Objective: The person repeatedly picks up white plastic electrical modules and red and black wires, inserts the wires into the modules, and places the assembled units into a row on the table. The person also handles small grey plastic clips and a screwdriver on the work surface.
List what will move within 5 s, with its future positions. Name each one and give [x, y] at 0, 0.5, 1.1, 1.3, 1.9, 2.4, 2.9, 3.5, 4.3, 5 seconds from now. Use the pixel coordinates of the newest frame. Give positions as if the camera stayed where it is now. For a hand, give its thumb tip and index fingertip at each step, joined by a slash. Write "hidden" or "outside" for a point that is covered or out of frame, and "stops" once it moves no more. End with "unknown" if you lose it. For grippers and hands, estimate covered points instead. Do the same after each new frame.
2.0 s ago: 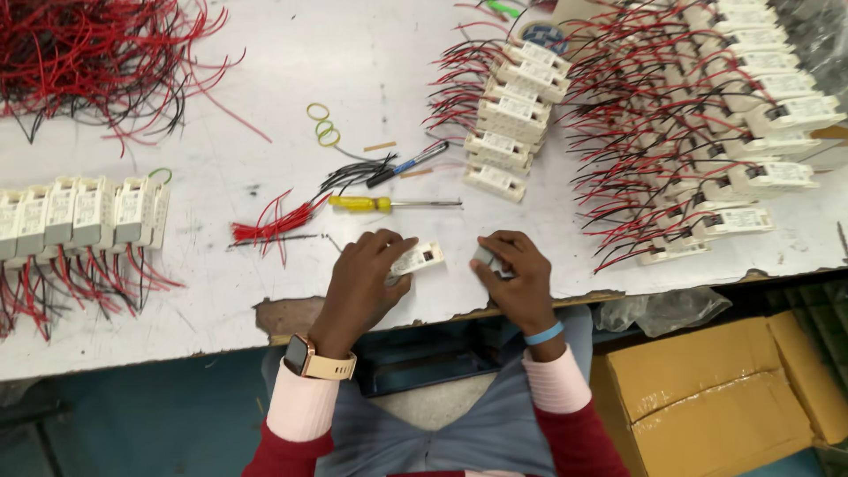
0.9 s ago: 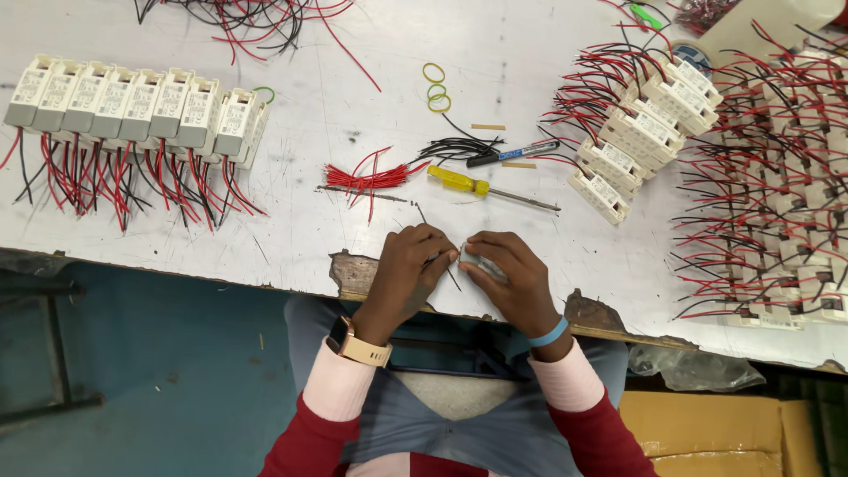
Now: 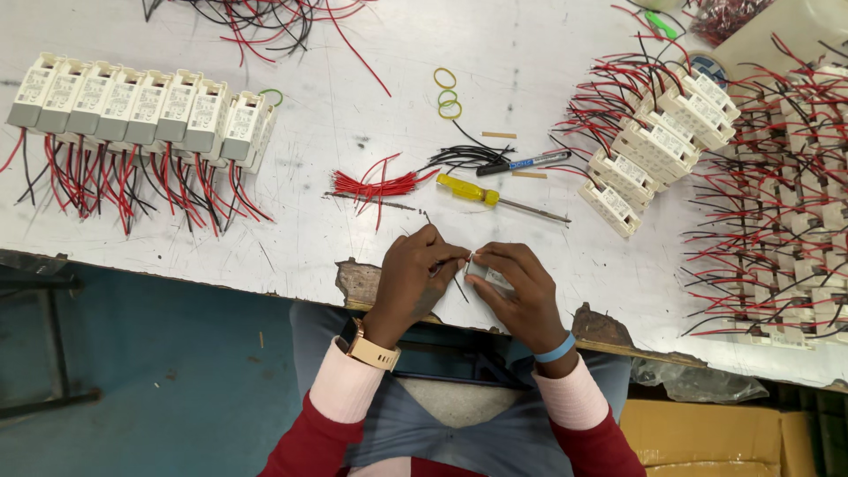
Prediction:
white module with red and black wires: [490, 274] [489, 275] [491, 272] [509, 274] [520, 255] [529, 262] [516, 262] [510, 258] [258, 113] [200, 105]
small grey plastic clip: [478, 269] [477, 270] [481, 263] [494, 258] [519, 263] [527, 270] hidden hidden [256, 150] [201, 133]
left hand: [463, 263]/[466, 256] [464, 262]/[467, 256] [462, 262]/[459, 249] [489, 287]/[469, 267] [515, 263]/[517, 239] [528, 273]/[525, 249] [506, 270]/[513, 246] [493, 246]/[491, 218] [287, 161]/[250, 146] [222, 137]/[181, 130]
right hand: [469, 280]/[478, 257] [468, 279]/[475, 257] [476, 278]/[476, 258] [486, 277]/[508, 253] [523, 264]/[538, 239] [532, 264]/[540, 241] [526, 264]/[532, 247] [517, 258]/[517, 236] [516, 249]/[508, 239] [484, 260]/[478, 255]

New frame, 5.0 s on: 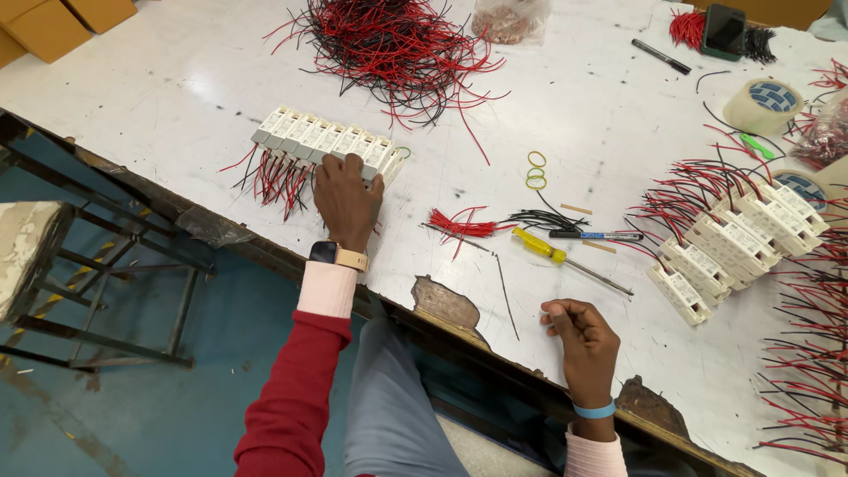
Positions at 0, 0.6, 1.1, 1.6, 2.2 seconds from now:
white module with red and black wires: [680, 294] [680, 294] [692, 285] [590, 313] [594, 310]
left hand: [380, 178]/[359, 168] [478, 226]/[480, 220] [512, 257]/[519, 238] [530, 271]/[534, 265] [547, 304]/[549, 295]
right hand: [553, 309]/[549, 305] [542, 307]/[541, 303] [681, 304]/[704, 291] [598, 334]/[606, 315] [605, 326]/[615, 304]

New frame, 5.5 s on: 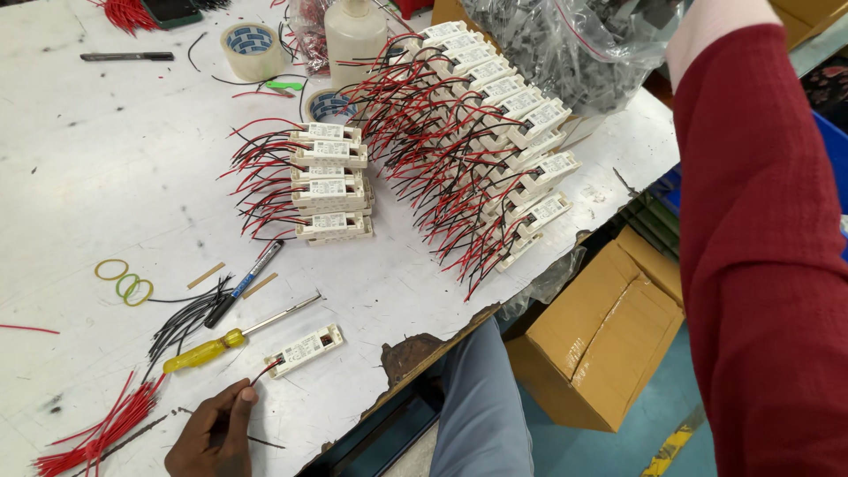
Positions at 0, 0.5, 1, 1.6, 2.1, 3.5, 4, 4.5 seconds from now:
white module with red and black wires: [305, 350] [306, 349] [297, 361] [267, 396] hidden [271, 414] [279, 394] [282, 393]
handful of grey plastic clips: hidden hidden hidden [101, 363] [26, 388] [47, 385] stops
small grey plastic clip: hidden hidden hidden outside outside [228, 426] [257, 405] [254, 402]
left hand: [251, 389]/[244, 383] [250, 393]/[243, 383] [246, 407]/[238, 398] [232, 430]/[227, 421] [128, 471]/[118, 459] [211, 419]/[214, 411] [240, 424]/[239, 417] [245, 412]/[240, 407]

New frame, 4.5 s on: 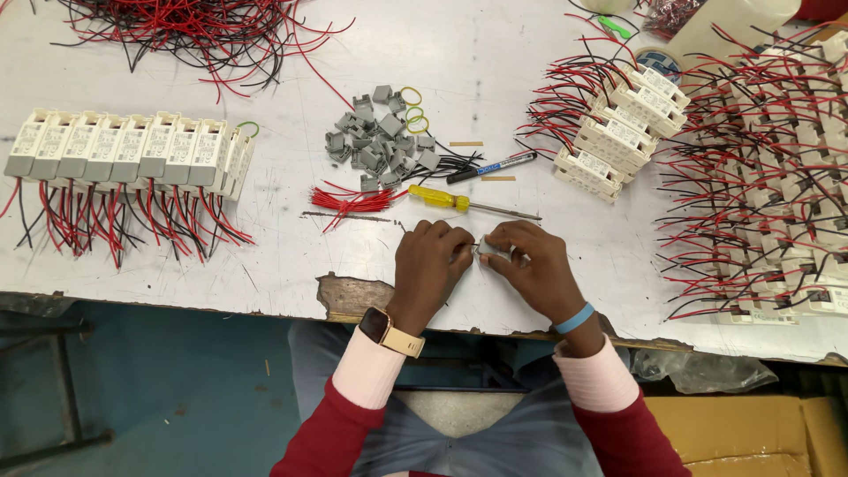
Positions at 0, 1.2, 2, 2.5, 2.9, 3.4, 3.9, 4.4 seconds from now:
white module with red and black wires: [506, 257] [505, 250] [492, 247] [492, 249] [481, 255] [483, 242] [488, 262] [478, 244]
small grey plastic clip: [490, 246] [493, 246] [489, 249] [488, 249] [487, 249] [486, 249] [489, 269] hidden
left hand: [469, 251]/[468, 244] [472, 251]/[472, 245] [476, 249]/[479, 232] [478, 254]/[479, 229] [476, 257]/[473, 239] [475, 250]/[471, 231] [481, 268]/[482, 248] [469, 253]/[463, 231]

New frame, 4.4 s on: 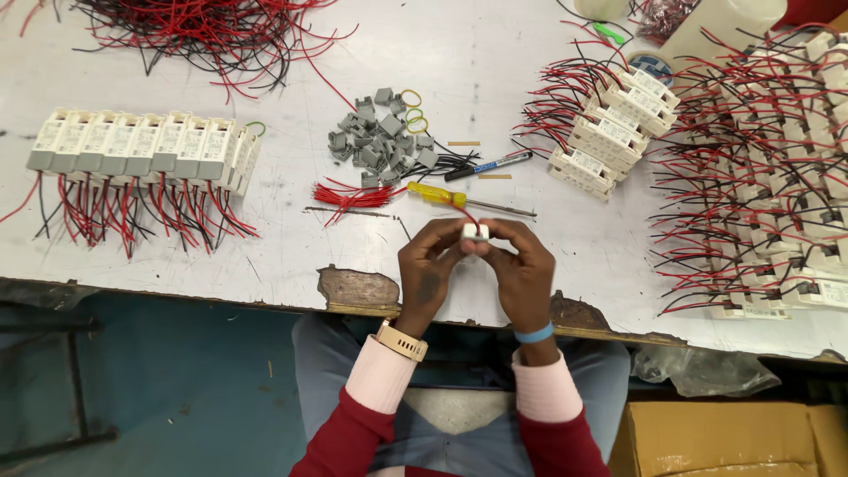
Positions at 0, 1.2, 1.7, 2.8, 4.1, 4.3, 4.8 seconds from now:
white module with red and black wires: [476, 235] [3, 129] [15, 129] [32, 128] stops
white module with red and black wires: [583, 171] [583, 171] [583, 171] [583, 171] [525, 254] [510, 255] [498, 256]
small grey plastic clip: hidden hidden hidden hidden [608, 243] [555, 238] [484, 251]
left hand: [468, 244]/[463, 223] [28, 131]/outside [44, 143]/[14, 134] [370, 163]/[380, 155] [507, 263]/[511, 234] [474, 249]/[478, 229] [459, 253]/[465, 244]
right hand: [474, 247]/[482, 219] [456, 253]/[457, 238] [456, 250]/[456, 237] [465, 242]/[476, 212] [590, 251]/[610, 246] [545, 257]/[559, 243] [477, 267]/[477, 239]

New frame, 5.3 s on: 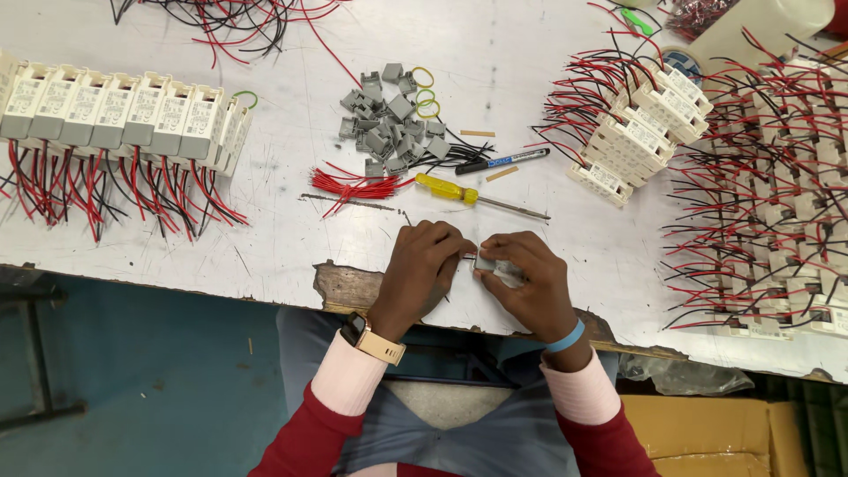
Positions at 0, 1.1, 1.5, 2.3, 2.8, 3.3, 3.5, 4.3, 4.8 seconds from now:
small grey plastic clip: [485, 262] [484, 262] [486, 259] [489, 255] [484, 244] [476, 256] [475, 257] [478, 249] [482, 262]
left hand: [460, 255]/[471, 250] [467, 263]/[470, 255] [468, 263]/[471, 255] [465, 254]/[458, 246] [482, 249]/[483, 223] [479, 261]/[476, 235] [478, 255]/[477, 233] [471, 246]/[475, 228] [474, 256]/[468, 247]
right hand: [479, 274]/[485, 252] [478, 275]/[485, 258] [480, 271]/[485, 254] [484, 272]/[484, 248] [478, 261]/[508, 236] [474, 266]/[493, 231] [475, 262]/[493, 234] [480, 259]/[494, 234] [481, 264]/[494, 243]

